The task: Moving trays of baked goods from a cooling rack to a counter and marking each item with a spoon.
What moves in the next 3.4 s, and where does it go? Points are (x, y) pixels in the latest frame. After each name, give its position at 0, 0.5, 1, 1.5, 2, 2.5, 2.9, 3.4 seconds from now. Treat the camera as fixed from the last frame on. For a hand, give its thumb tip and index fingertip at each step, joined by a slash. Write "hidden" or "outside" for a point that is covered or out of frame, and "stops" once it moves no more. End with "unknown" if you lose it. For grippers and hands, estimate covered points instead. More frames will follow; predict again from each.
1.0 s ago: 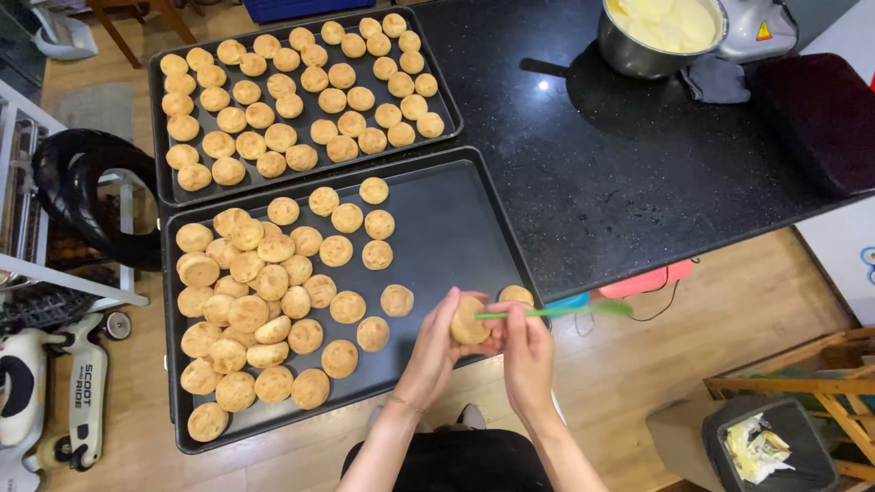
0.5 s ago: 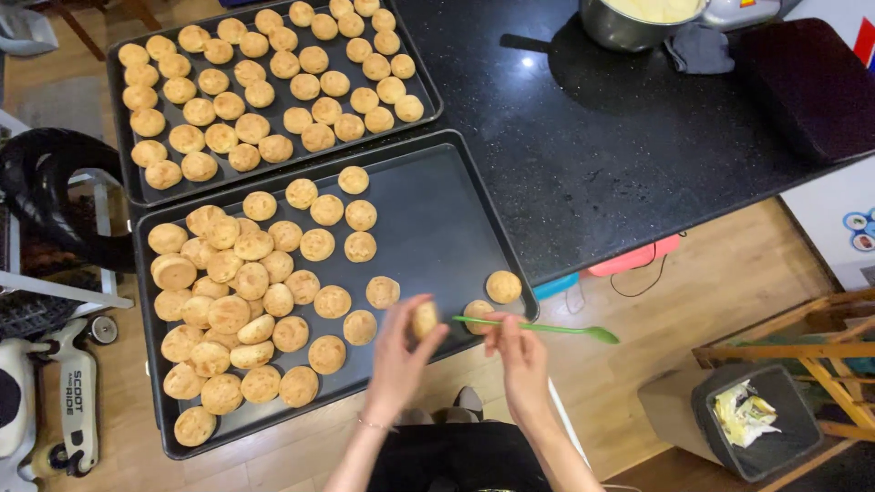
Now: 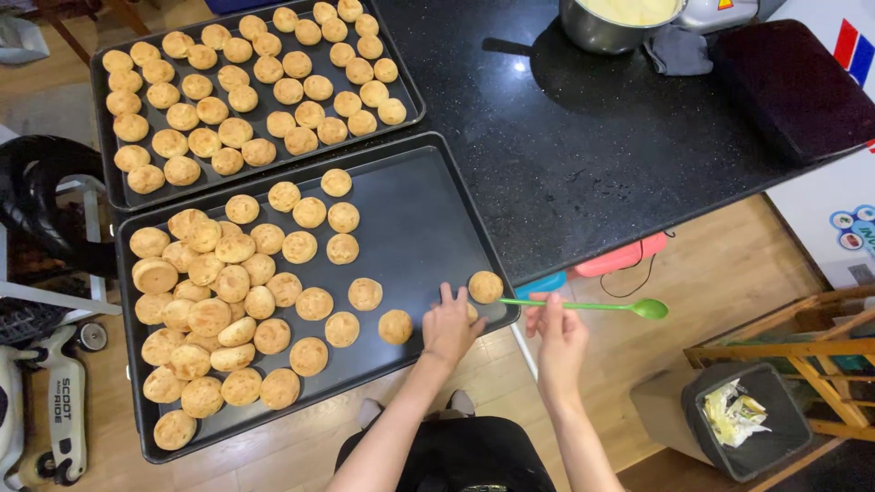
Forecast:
green long-handled spoon: (591, 306) (512, 346) (521, 328) (507, 320) (626, 300) (526, 315) (457, 222) (450, 234)
round golden pastry: (469, 314) (422, 321) (434, 319) (397, 296) (338, 277) stops
round golden pastry: (484, 287) (484, 287) (484, 287) (484, 287) (498, 287) (438, 283) (359, 233) (339, 220)
left hand: (483, 323)/(463, 299) (402, 297)/(439, 315) (415, 297)/(445, 299) (399, 302)/(395, 280) (501, 305)/(496, 268) (407, 268)/(445, 274) (352, 216)/(376, 239) (374, 235)/(364, 215)
right hand: (556, 297)/(532, 297) (457, 331)/(441, 328) (478, 316)/(452, 312) (489, 309)/(467, 310) (593, 289)/(565, 296) (475, 300)/(457, 297) (415, 229)/(391, 241) (415, 230)/(399, 236)

